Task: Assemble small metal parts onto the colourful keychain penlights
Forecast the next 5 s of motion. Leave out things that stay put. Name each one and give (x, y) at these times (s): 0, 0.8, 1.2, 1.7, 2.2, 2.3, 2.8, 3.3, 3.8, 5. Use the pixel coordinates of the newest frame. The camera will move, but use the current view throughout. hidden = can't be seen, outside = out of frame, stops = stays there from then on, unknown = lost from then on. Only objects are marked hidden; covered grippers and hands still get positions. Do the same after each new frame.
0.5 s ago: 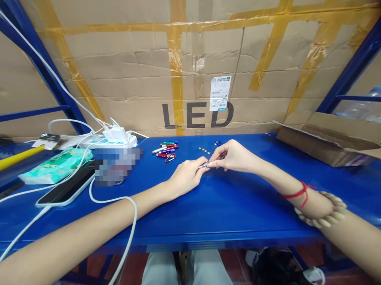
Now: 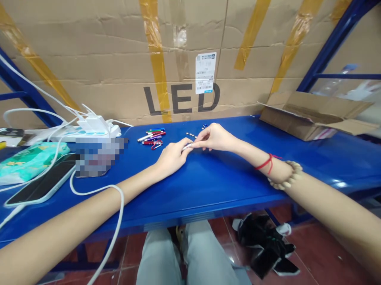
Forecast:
small metallic keychain penlight: (187, 147) (192, 147) (191, 149) (191, 143) (194, 143) (192, 142) (192, 146) stops

